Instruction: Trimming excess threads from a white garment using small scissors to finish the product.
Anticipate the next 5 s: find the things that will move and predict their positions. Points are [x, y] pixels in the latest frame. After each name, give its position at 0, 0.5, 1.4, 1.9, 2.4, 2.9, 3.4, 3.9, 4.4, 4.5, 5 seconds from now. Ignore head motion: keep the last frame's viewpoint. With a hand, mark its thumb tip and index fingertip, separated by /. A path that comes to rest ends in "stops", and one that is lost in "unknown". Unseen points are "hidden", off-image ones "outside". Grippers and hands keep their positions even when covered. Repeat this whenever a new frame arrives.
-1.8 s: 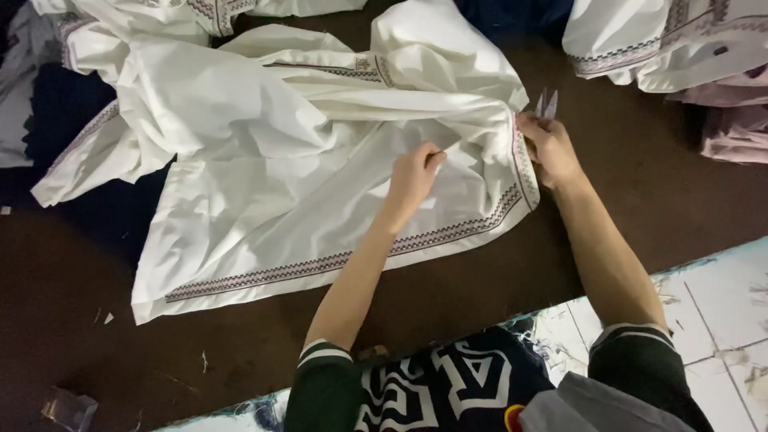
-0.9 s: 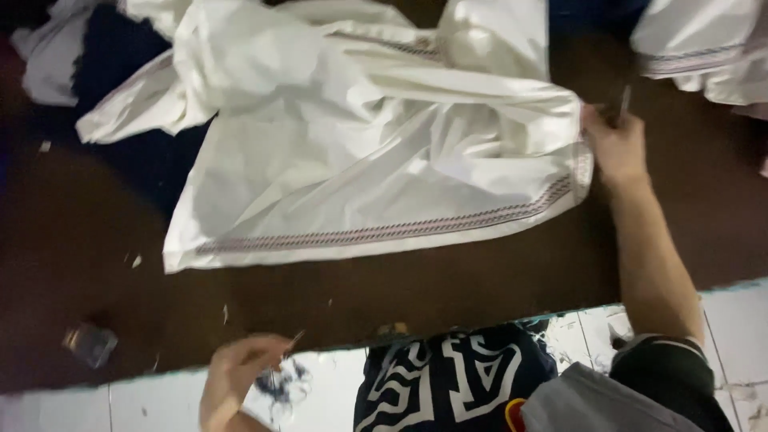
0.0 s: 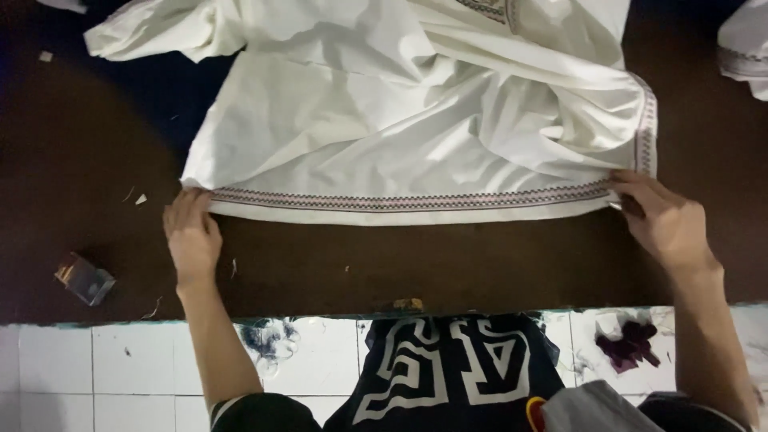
white garment with zigzag embroidered trim: [426, 90] [430, 112] [437, 108] [432, 110] [432, 112] [432, 112] [438, 115] [439, 116] [442, 112] stops
small thread snips: [629, 205] [573, 201] [475, 194] [452, 198] [460, 196] [489, 176] [520, 164] [514, 176] [476, 197] [481, 200] [581, 146]
left hand: [200, 217]/[210, 195] [247, 208]/[246, 216] [423, 201]/[422, 197] [426, 198]/[419, 197] [420, 194]/[419, 195] [431, 195]/[430, 195] [457, 199]/[455, 196] [448, 186]/[449, 190] [451, 181]/[448, 186] [448, 179]/[445, 183] [598, 340]/[586, 313]
right hand: [625, 200]/[614, 186] [677, 149]/[721, 150] [472, 207]/[476, 183] [453, 212]/[461, 198] [455, 206]/[469, 192] [479, 186]/[489, 185] [508, 167]/[519, 171] [502, 186]/[516, 181] [474, 207]/[486, 204] [477, 209]/[489, 206] [571, 153]/[578, 148]

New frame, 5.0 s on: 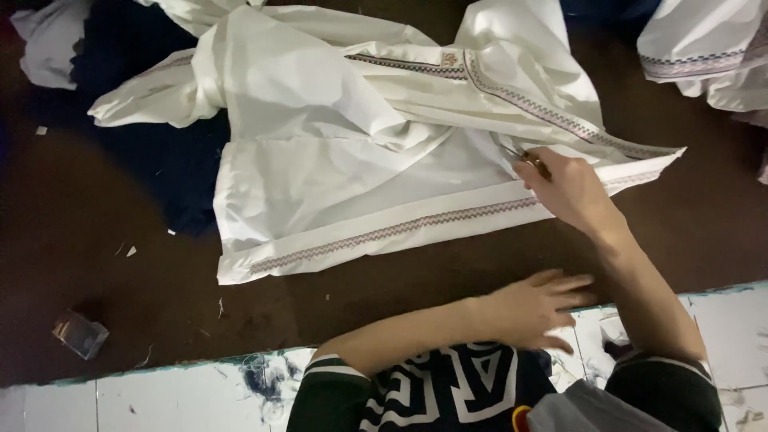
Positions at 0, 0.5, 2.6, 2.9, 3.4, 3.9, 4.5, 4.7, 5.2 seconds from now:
white garment with zigzag embroidered trim: [396, 142] [400, 139] [413, 138] stops
small thread snips: [528, 161] [614, 171] [640, 139] [441, 210] [423, 232] [417, 233] [417, 231] [432, 215] [424, 204]
left hand: [571, 343]/[561, 319] [527, 190]/[527, 176] [355, 254]/[348, 236] [402, 242]/[398, 235] [392, 236]/[390, 237] stops
right hand: [518, 168]/[527, 163] [588, 174]/[601, 170] [622, 128]/[628, 125] [434, 226]/[435, 205] [421, 242]/[426, 230] [412, 244]/[427, 244] [414, 243]/[422, 238] [421, 229]/[429, 223] [415, 217]/[423, 204]

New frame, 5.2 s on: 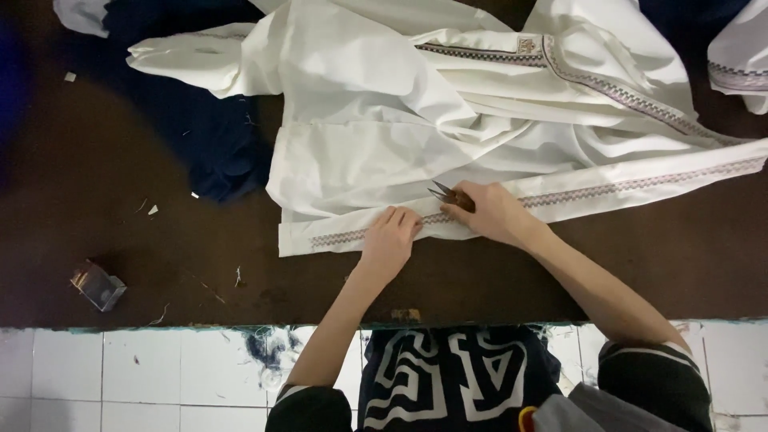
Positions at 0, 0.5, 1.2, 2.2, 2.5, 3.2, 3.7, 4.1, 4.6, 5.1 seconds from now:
small thread snips: [454, 197] [452, 203] [447, 226] [446, 229] [448, 225] [451, 206] [434, 195] [420, 198] stops
left hand: [419, 226]/[417, 225] [406, 229]/[405, 228] [416, 227]/[415, 227] [413, 228]/[413, 228] [411, 228]/[412, 229] [445, 270]/[447, 273] [395, 238]/[393, 234] [406, 235]/[404, 230] [369, 236]/[369, 233] [400, 236]/[395, 234]
right hand: [444, 209]/[452, 196] [444, 216]/[451, 203] [441, 242]/[449, 229] [442, 242]/[450, 227] [440, 241]/[447, 227] [439, 221]/[452, 216] [427, 206]/[436, 187] [426, 207]/[425, 187] stops

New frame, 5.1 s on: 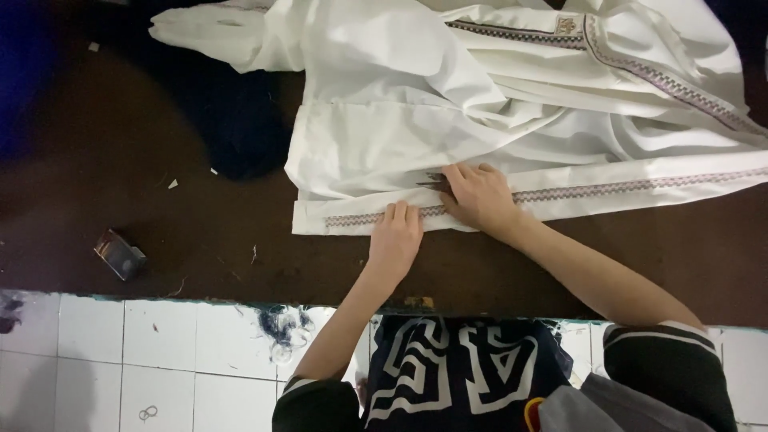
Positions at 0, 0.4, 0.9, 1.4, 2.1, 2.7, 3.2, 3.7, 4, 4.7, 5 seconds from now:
left hand: [416, 221]/[411, 219] [381, 218]/[380, 218] [415, 221]/[409, 215] [366, 222]/[365, 219] [397, 224]/[397, 216] [406, 223]/[398, 218] [340, 224]/[339, 222] [406, 222]/[397, 218] [382, 221]/[380, 224] [291, 334]/[290, 341] [303, 270]/[291, 259]

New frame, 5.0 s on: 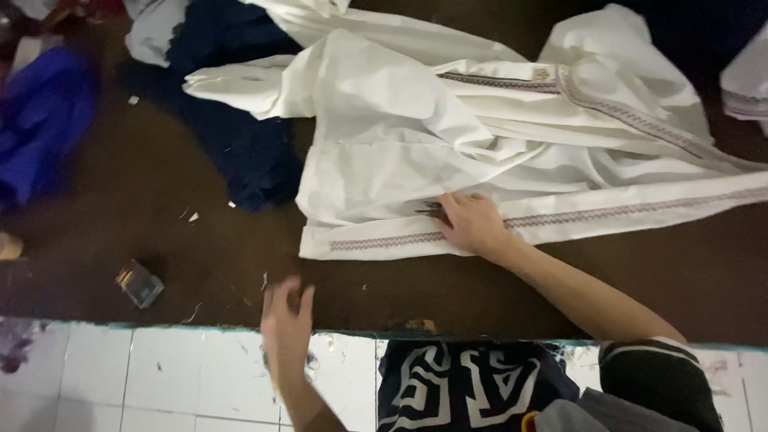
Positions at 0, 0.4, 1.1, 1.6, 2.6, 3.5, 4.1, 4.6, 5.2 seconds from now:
white garment with zigzag embroidered trim: [473, 151] [464, 159] [463, 161] [443, 158] [438, 177] [430, 169] [444, 179] stops
small thread snips: [436, 211] [556, 121] [651, 230] outside [556, 188] [513, 226] [565, 261] stops
left hand: [310, 293]/[299, 283] [344, 236]/[329, 223] [355, 244]/[334, 225] [451, 254]/[439, 223] [453, 257]/[451, 229] [477, 224]/[498, 205] [509, 258]/[518, 253] [485, 233]/[492, 237] [519, 251]/[524, 249]
right hand: [433, 219]/[442, 203] [543, 133]/[553, 122] [635, 224]/[657, 243] outside [544, 192]/[561, 186] [506, 231]/[509, 226] [545, 259]/[542, 257] [551, 259]/[550, 259] [546, 264]/[544, 262]

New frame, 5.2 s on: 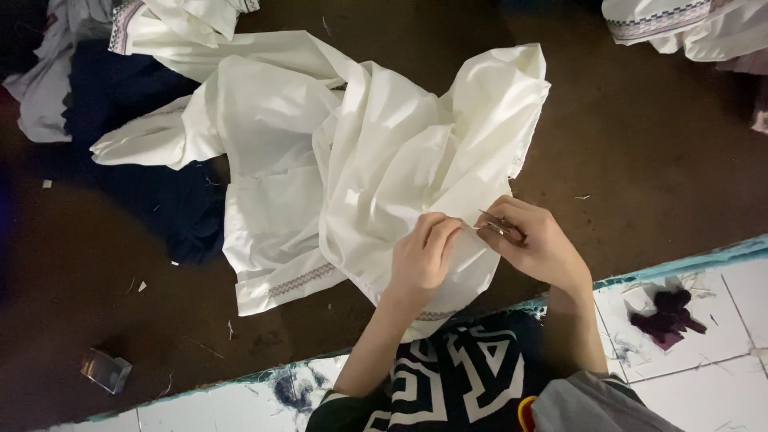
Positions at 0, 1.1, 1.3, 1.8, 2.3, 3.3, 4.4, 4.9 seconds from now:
small thread snips: [503, 227] [488, 229] [490, 228] [486, 231] [495, 231] [589, 225] hidden [650, 245]
left hand: [455, 228]/[458, 225] [443, 258]/[451, 258] [448, 262]/[447, 264] [446, 260]/[455, 256] [447, 248]/[458, 259] [467, 271]/[482, 251] [322, 144]/[331, 149] [218, 203]/[210, 177]
right hand: [483, 233]/[481, 232] [469, 239]/[467, 232] [471, 238]/[469, 233] [468, 238]/[468, 239] [475, 243]/[472, 237] [571, 221]/[568, 195] [421, 357]/[420, 350] [616, 255]/[601, 228]

